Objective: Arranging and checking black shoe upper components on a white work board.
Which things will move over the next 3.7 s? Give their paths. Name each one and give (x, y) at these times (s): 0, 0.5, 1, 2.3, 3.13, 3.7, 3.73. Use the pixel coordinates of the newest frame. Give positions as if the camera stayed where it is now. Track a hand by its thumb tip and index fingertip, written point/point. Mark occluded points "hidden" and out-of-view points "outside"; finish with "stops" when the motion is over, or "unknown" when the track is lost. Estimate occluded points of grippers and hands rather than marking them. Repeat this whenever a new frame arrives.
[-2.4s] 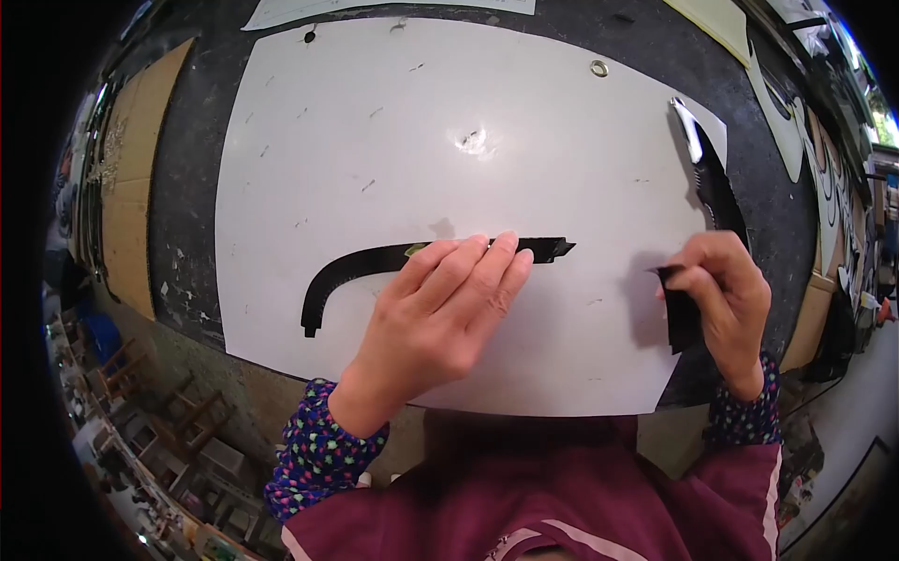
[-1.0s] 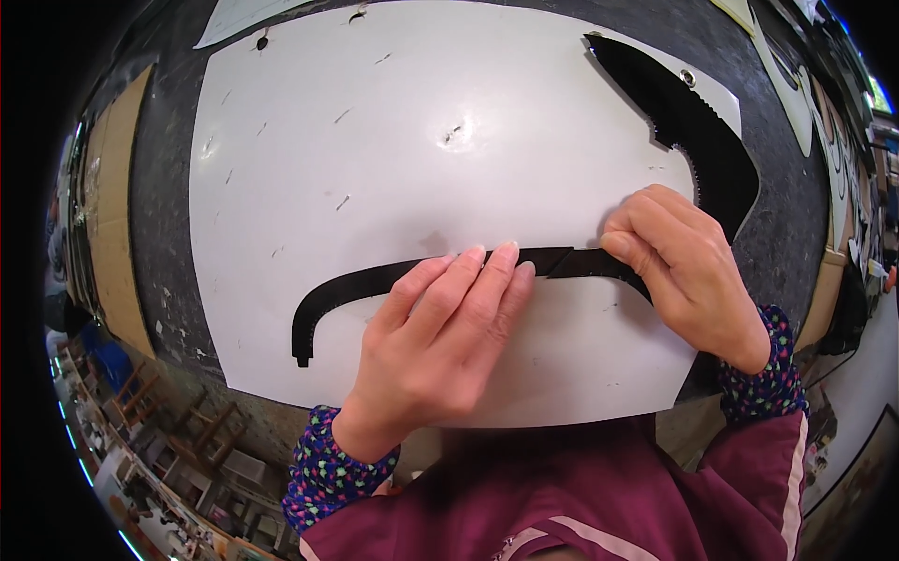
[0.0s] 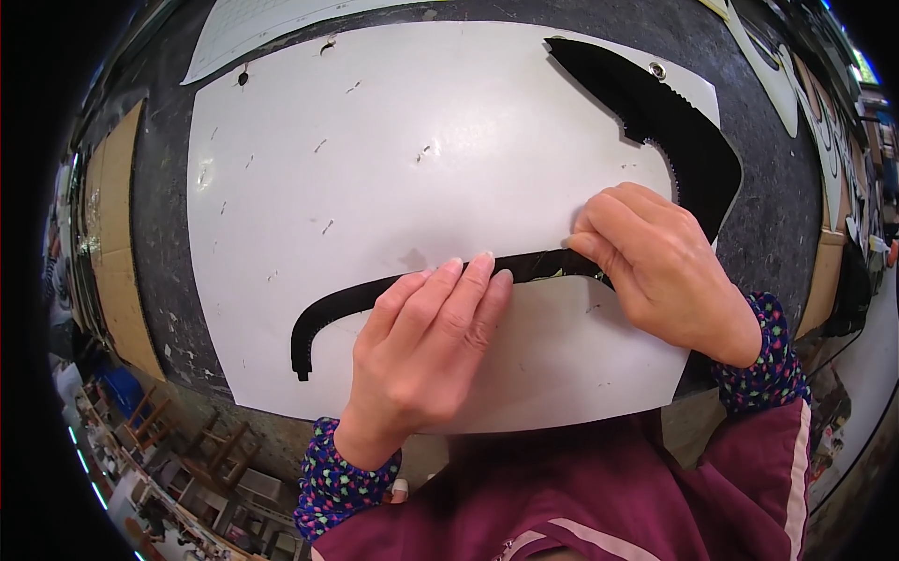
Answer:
curved black strip: (377, 292) (374, 292) hidden (371, 293) (378, 282) (387, 261) (383, 264)
large black shoe upper panel: (695, 147) (697, 152) (697, 149) hidden (715, 156) (711, 170) (711, 170)

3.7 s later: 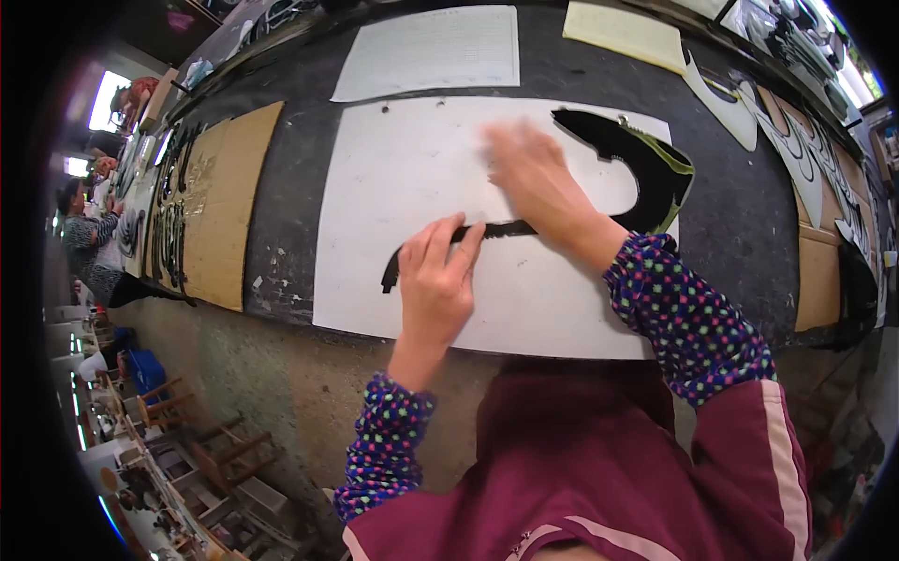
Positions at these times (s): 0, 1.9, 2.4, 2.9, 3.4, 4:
curved black strip: hidden hidden hidden hidden (413, 149) (438, 156)
large black shoe upper panel: hidden hidden hidden hidden (799, 170) (776, 180)
left hand: (470, 249)/(479, 223) (185, 259)/(176, 271) (179, 260)/(175, 281) (169, 247)/(171, 256) (384, 228)/(364, 208) (402, 238)/(402, 196)
right hand: (508, 172)/(500, 128) (542, 140)/(519, 108) (524, 181)/(501, 160) (475, 196)/(464, 175) (722, 156)/(733, 142) (806, 206)/(804, 196)

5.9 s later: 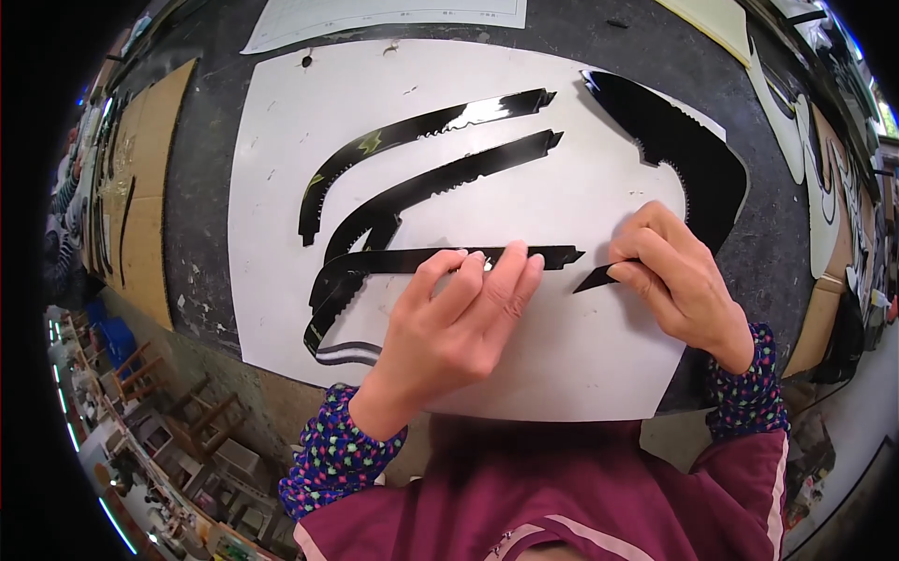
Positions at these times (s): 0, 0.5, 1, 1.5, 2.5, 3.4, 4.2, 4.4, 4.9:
left hand: (495, 288)/(522, 260) (500, 283)/(539, 263) (497, 286)/(538, 263) (493, 283)/(537, 259) (502, 278)/(532, 260) (499, 282)/(534, 261) (504, 279)/(537, 256) (501, 278)/(540, 257) (524, 272)/(541, 250)
right hand: (613, 268)/(616, 256) (606, 252)/(616, 250) (605, 248)/(612, 246) (602, 245)/(609, 244) (607, 248)/(613, 246) (606, 246)/(612, 244) (600, 243)/(611, 242) stops

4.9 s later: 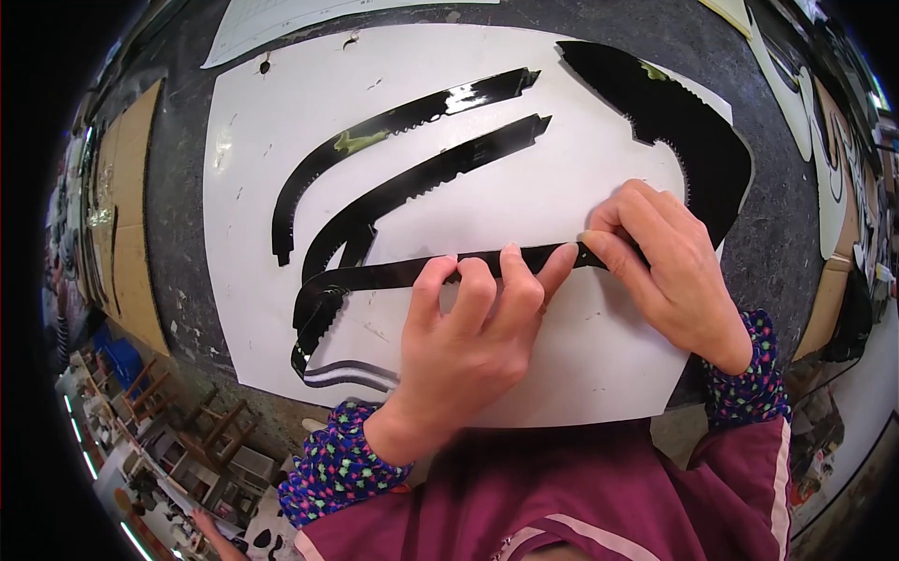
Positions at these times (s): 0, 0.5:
curved black strip: (391, 275) (366, 267)
large black shoe upper panel: (702, 137) (719, 157)
left hand: (518, 273)/(535, 249) (477, 290)/(522, 240)
right hand: (597, 236)/(609, 234) (607, 233)/(600, 196)

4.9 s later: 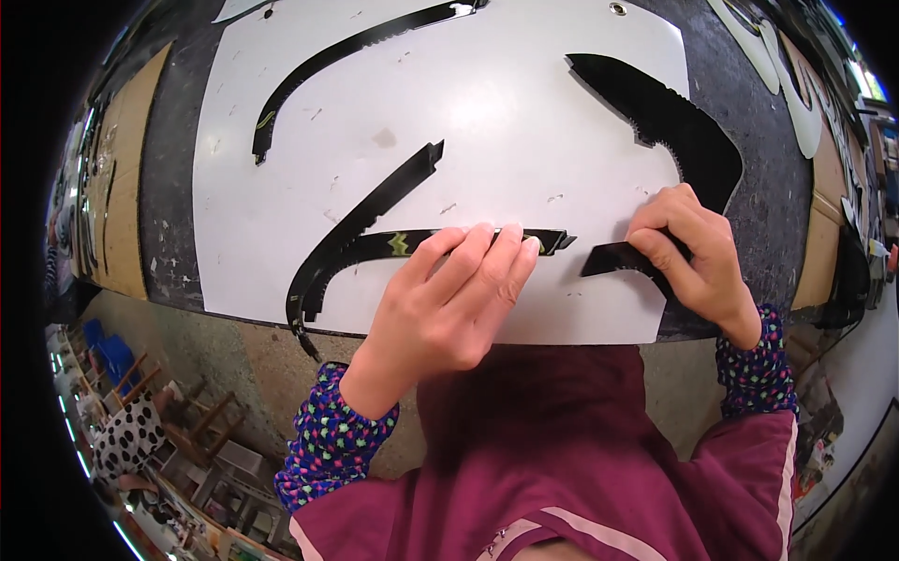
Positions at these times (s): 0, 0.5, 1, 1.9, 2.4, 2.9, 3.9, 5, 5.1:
right hand: (634, 239)/(635, 236) (617, 240)/(632, 237) (616, 236)/(628, 235) (617, 235)/(631, 234) (614, 234)/(630, 234) (613, 234)/(632, 233) (616, 234)/(634, 233) (609, 233)/(628, 229) (608, 232)/(627, 229)

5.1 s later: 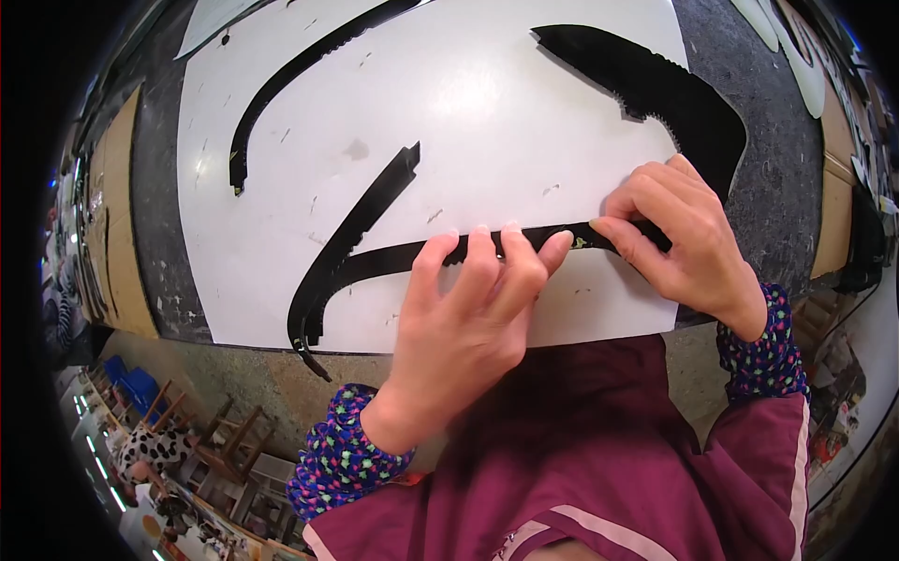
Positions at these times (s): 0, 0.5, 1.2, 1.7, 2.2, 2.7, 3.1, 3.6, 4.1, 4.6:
curved black strip: (393, 259) (391, 251) (402, 248) (437, 233) (618, 21) hidden hidden hidden hidden hidden
curved black strip: (339, 245) (339, 245) (339, 245) (364, 211) (364, 215) (354, 270) (380, 229) (429, 218) stops
large black shoe upper panel: (700, 116) (713, 128) (698, 133) (670, 151) hidden hidden hidden hidden hidden hidden
left hand: (506, 272)/(554, 227) (499, 269)/(549, 226) (446, 295)/(470, 259) (352, 258)/(355, 219) (357, 241)/(343, 214) (363, 283)/(348, 254) (359, 209)/(364, 161) unknown
right hand: (606, 224)/(626, 220) (612, 225)/(626, 205) (516, 123)/(488, 64) (655, 114)/(671, 66) unknown

